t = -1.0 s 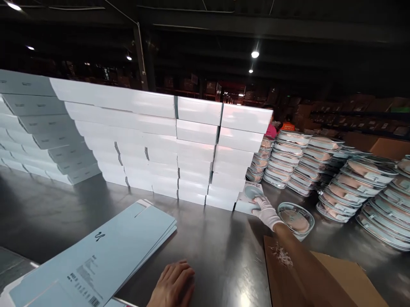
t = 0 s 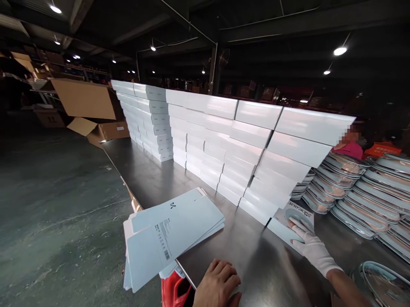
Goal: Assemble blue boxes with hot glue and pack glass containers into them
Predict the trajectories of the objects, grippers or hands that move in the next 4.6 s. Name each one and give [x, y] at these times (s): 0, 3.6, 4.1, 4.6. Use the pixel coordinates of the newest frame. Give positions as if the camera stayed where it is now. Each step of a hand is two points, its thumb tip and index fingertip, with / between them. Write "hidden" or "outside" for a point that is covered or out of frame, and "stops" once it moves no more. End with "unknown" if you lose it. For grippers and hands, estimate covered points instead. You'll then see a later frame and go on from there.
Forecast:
light blue box: [291, 225] [298, 232] stops
light blue box: [172, 229] outside outside outside
left hand: [241, 290]/[239, 285] outside outside outside

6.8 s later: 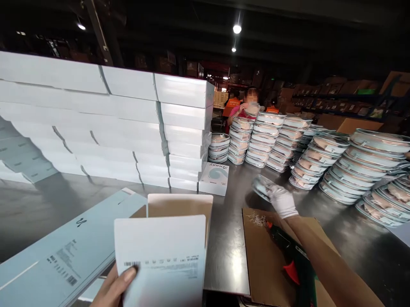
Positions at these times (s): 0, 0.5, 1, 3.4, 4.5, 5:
light blue box: [163, 256] [201, 259] [195, 255] [201, 243] [195, 240] [221, 165]
green hot glue gun: [295, 258] [295, 258] [295, 258] hidden [273, 250] [273, 250]
oval glass container: [264, 188] [243, 204] [201, 236] hidden hidden hidden
left hand: [132, 259]/[143, 241] [168, 285]/[194, 221] [168, 272]/[181, 237] [185, 264]/[194, 232] [166, 234]/[170, 222] [123, 228]/[128, 223]

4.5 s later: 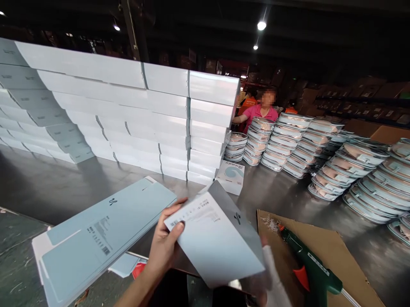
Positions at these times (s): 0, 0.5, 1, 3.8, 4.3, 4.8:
light blue box: [217, 235] [240, 165] [234, 169] stops
light blue box: [106, 229] [106, 229] [108, 223] [217, 277] [216, 288] [216, 300]
left hand: [190, 224]/[191, 214] [152, 213]/[155, 209] [126, 190]/[105, 198] [204, 300]/[209, 262] [197, 298]/[204, 262] outside/[198, 279]

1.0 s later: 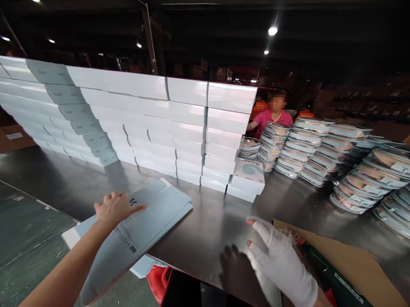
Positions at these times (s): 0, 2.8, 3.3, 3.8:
light blue box: [131, 226] [234, 294] [234, 305] outside
left hand: [147, 194]/[129, 201] outside/[226, 276] outside/[221, 275] outside/[214, 292]

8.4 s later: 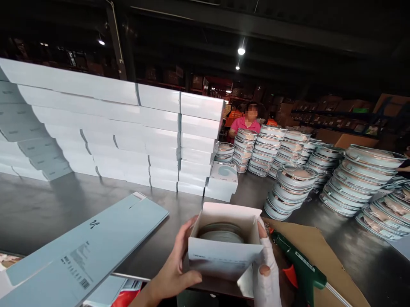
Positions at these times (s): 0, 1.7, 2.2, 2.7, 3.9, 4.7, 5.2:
light blue box: [224, 247] [235, 241] [229, 248] [222, 238] [238, 246] [228, 167] [228, 167]
light blue box: [83, 252] [83, 252] [83, 252] [83, 252] [83, 252] [90, 247] [169, 281]
green hot glue gun: [299, 264] hidden [290, 259] [289, 257] stops
left hand: [198, 275]/[198, 218] [230, 250]/[230, 226] [223, 246]/[223, 224] [205, 253]/[212, 228] [195, 224]/[196, 207] [117, 210]/[90, 220] [155, 262]/[144, 259]

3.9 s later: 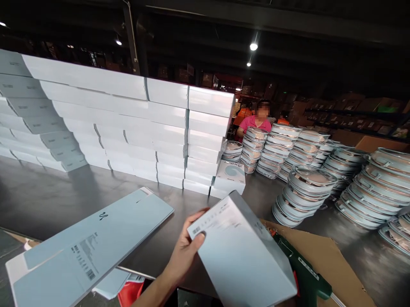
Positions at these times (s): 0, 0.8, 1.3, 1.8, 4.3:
light blue box: [243, 256] [236, 168] stops
light blue box: [96, 243] [96, 242] [168, 292] [218, 275] [208, 304]
green hot glue gun: [304, 271] [304, 271] [304, 271] [304, 271] outside
left hand: [199, 227]/[200, 209] [124, 206]/[98, 214] [154, 269]/[144, 263] [193, 280]/[204, 251] outside/[192, 282]
right hand: [253, 273]/[253, 243] [241, 212]/[240, 197] [218, 277]/[219, 254] [258, 272]/[302, 244] outside

